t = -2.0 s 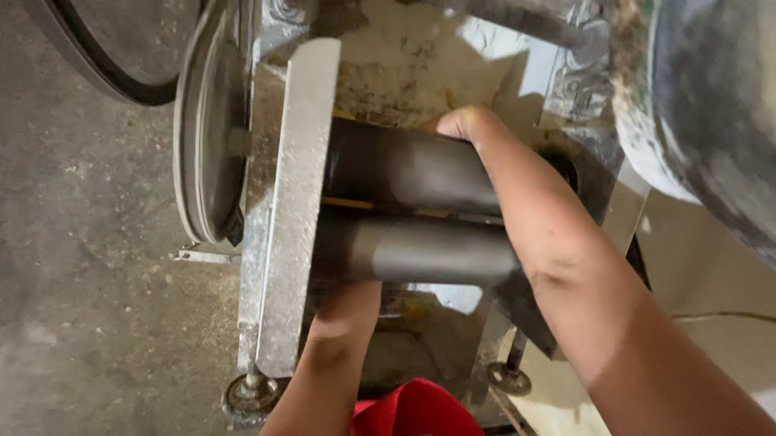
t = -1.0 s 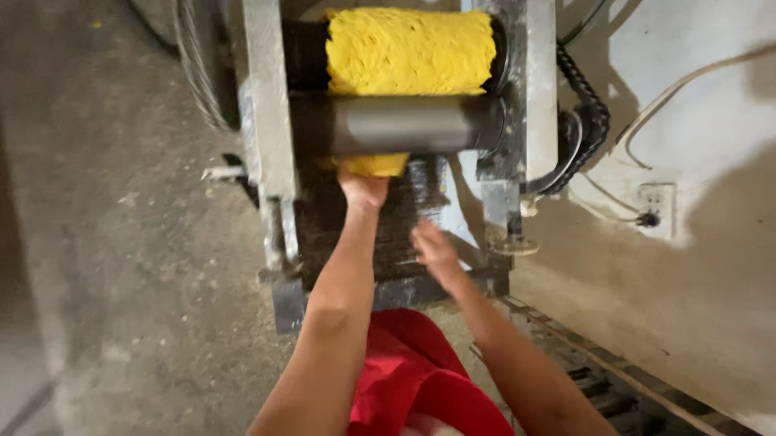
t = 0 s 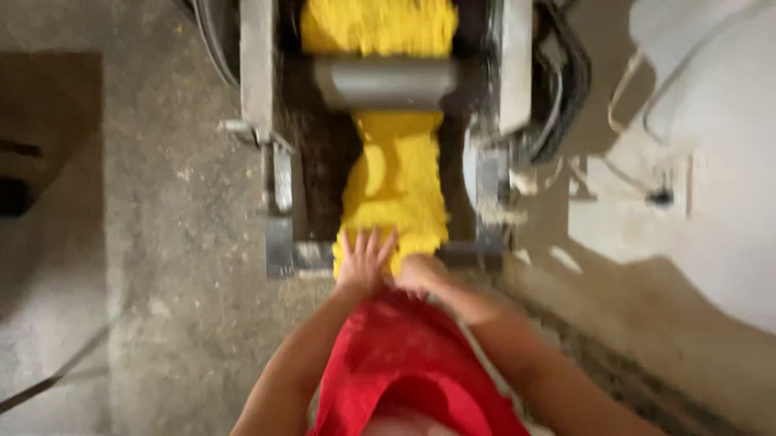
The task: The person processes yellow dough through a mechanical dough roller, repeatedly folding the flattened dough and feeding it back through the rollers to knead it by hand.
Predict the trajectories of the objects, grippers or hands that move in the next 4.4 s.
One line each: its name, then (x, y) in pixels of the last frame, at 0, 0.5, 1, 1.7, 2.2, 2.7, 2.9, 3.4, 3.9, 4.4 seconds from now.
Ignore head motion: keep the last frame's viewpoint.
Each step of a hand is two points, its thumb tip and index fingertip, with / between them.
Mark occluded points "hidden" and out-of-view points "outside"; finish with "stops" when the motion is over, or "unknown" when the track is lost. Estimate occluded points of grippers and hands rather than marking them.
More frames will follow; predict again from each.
yellow dough: (394, 176) (394, 171) (394, 190) (377, 205) (380, 215) (385, 228) (384, 226) (391, 122) (388, 30) (387, 48)
metal adjustment handwheel: (503, 217) (503, 217) (503, 217) (503, 217) (491, 183) (508, 192) stops
left hand: (389, 274)/(397, 228) (347, 98)/(330, 94) (406, 118)/(401, 107) (379, 274)/(388, 226) (378, 269)/(381, 215) (349, 268)/(346, 259) (371, 261)/(370, 248) (361, 113)/(384, 115) (362, 158)/(356, 155) (354, 116)/(345, 97)
right hand: (398, 283)/(410, 294) (409, 258)/(415, 258) (402, 254)/(414, 254) (441, 268)/(444, 258) (515, 172)/(494, 168) (421, 274)/(419, 268) (403, 266)/(393, 260) (439, 111)/(426, 109) outside (357, 51)/(365, 6)

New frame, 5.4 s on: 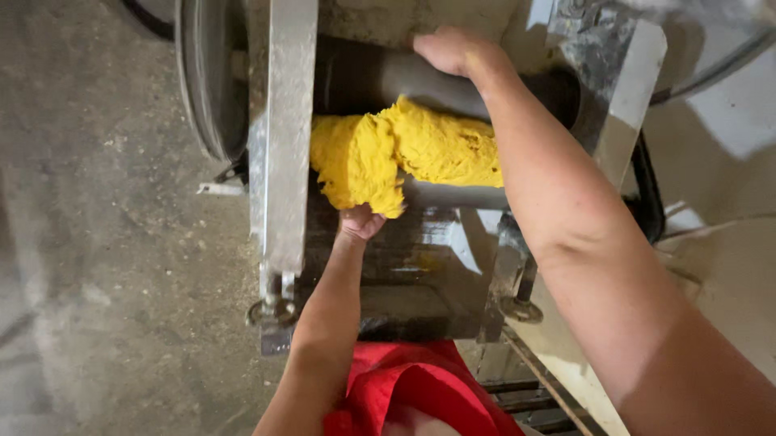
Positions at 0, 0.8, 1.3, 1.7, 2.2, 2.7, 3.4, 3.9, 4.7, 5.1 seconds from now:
yellow dough: (400, 151) (420, 52) (459, 90) (424, 134) (383, 214) (480, 99) (380, 219) (449, 235) (409, 173) (419, 195)
left hand: (354, 181)/(375, 171) (380, 151)/(396, 141) (337, 127)/(348, 111) (383, 190)/(386, 178) (366, 243)/(363, 240) (357, 240)/(350, 223) (384, 217)/(380, 196) (426, 285)/(407, 228) (400, 227)/(386, 184) (405, 246)/(396, 206)
right hand: (422, 42)/(435, 49) (421, 36)/(430, 47) (402, 239)/(428, 191) (441, 284)/(466, 246) (440, 230)/(441, 228) (434, 229)/(442, 225) (436, 154)/(442, 147) (465, 264)/(463, 227) (438, 241)/(446, 207) (457, 253)/(469, 205)

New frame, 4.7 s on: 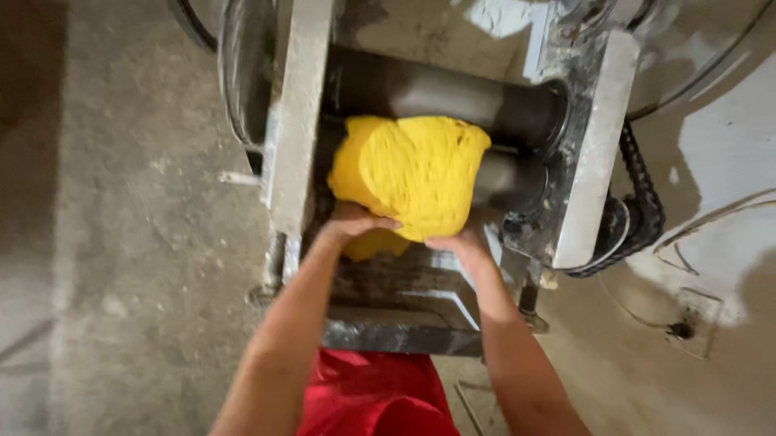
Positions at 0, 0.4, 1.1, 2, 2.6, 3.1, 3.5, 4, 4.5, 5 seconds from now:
yellow dough: (410, 176) (414, 188) (416, 181) (429, 168) (364, 68) (428, 85) (415, 120) (384, 274) (379, 266) (378, 226)
metal adjustment handwheel: (533, 322) (533, 322) (533, 322) (533, 322) (533, 322) (524, 313) (517, 306) (508, 297) (510, 297) (523, 324)
left hand: (399, 223)/(389, 186) (399, 231)/(394, 200) (402, 254)/(397, 219) (358, 167)/(383, 157) (353, 154)/(373, 142) (347, 133)/(368, 120) (356, 184)/(372, 171) (357, 359)/(369, 341) (372, 376)/(360, 326) (385, 366)/(387, 311)
right hand: (435, 240)/(444, 211) (450, 244)/(462, 201) (433, 224)/(472, 184) (402, 51)/(416, 66) (389, 63)/(401, 65) (379, 178)/(408, 125) (462, 346)/(482, 310) (484, 302)/(496, 296) (480, 304)/(488, 297) (418, 262)/(434, 237)

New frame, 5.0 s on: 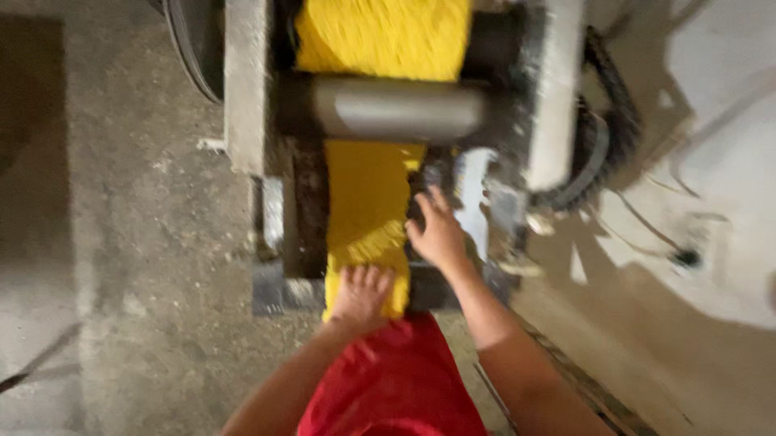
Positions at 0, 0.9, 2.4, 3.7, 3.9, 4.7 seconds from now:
yellow dough: (370, 188) (378, 278) (380, 138) (389, 159) (398, 145) (373, 61)
left hand: (391, 326)/(388, 272) (368, 147)/(358, 139) (365, 149)/(383, 155) (367, 191)/(362, 173) (361, 189)/(351, 169) (343, 158)/(368, 152)
right hand: (415, 220)/(427, 194) (401, 222)/(400, 213) (401, 136)/(410, 106) (414, 195)/(425, 175) (430, 194)/(436, 181) (350, 52)/(360, 16)

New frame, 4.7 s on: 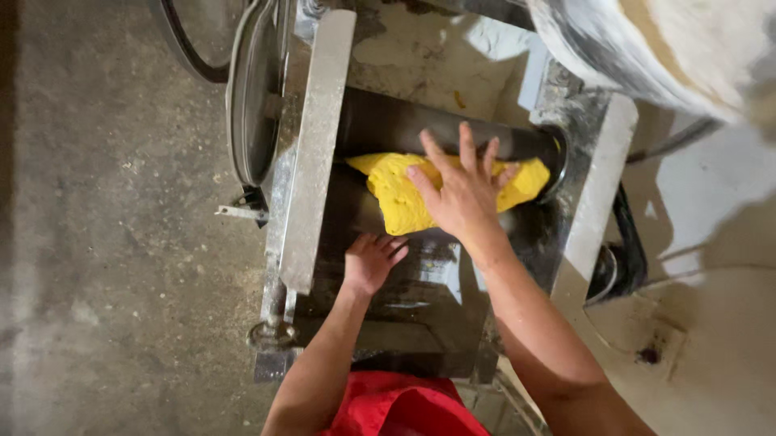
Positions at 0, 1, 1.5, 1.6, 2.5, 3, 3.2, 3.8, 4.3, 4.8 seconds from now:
yellow dough: (430, 188) (419, 115) (461, 139) (465, 143) (413, 160) (421, 156) (419, 161) (395, 273) (424, 219) (412, 205)
left hand: (365, 232)/(388, 225) (351, 186)/(367, 173) (361, 191)/(371, 173) (369, 214)/(378, 196) (356, 292)/(337, 269) (376, 269)/(358, 245) (364, 248)/(350, 230) (400, 304)/(412, 287) (398, 306)/(392, 279) (380, 231)/(374, 220)
right hand: (411, 177)/(424, 138) (448, 89)/(460, 74) (398, 327)/(409, 294) (410, 332)/(420, 303) (403, 322)/(415, 309) (433, 277)/(463, 244) (431, 265)/(446, 244) (400, 311)/(406, 282) (416, 284)/(423, 269) (455, 246)/(446, 232)

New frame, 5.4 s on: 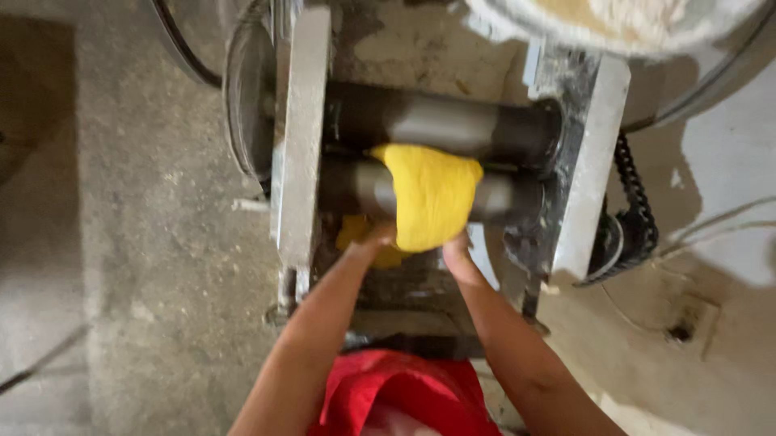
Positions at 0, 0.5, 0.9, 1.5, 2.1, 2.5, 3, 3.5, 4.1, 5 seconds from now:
yellow dough: (428, 197) (426, 191) (425, 207) (438, 212) (422, 184) (414, 171) (406, 88) (450, 134) (427, 307) (404, 271)
left hand: (409, 216)/(411, 211) (401, 220)/(405, 215) (397, 233)/(408, 226) (432, 286)/(430, 264) (379, 221)/(403, 216) (376, 180)/(395, 173) (354, 174)/(372, 162) (342, 167)/(360, 148) (399, 339)/(411, 325) (393, 382)/(406, 340)
right hand: (448, 209)/(442, 200) (451, 216)/(439, 210) (461, 235)/(444, 221) (448, 229)/(483, 209) (477, 67)/(452, 49) (401, 98)/(407, 96) (418, 83)/(432, 71) (387, 316)/(402, 280) (445, 289)/(436, 280) (393, 377)/(403, 381)

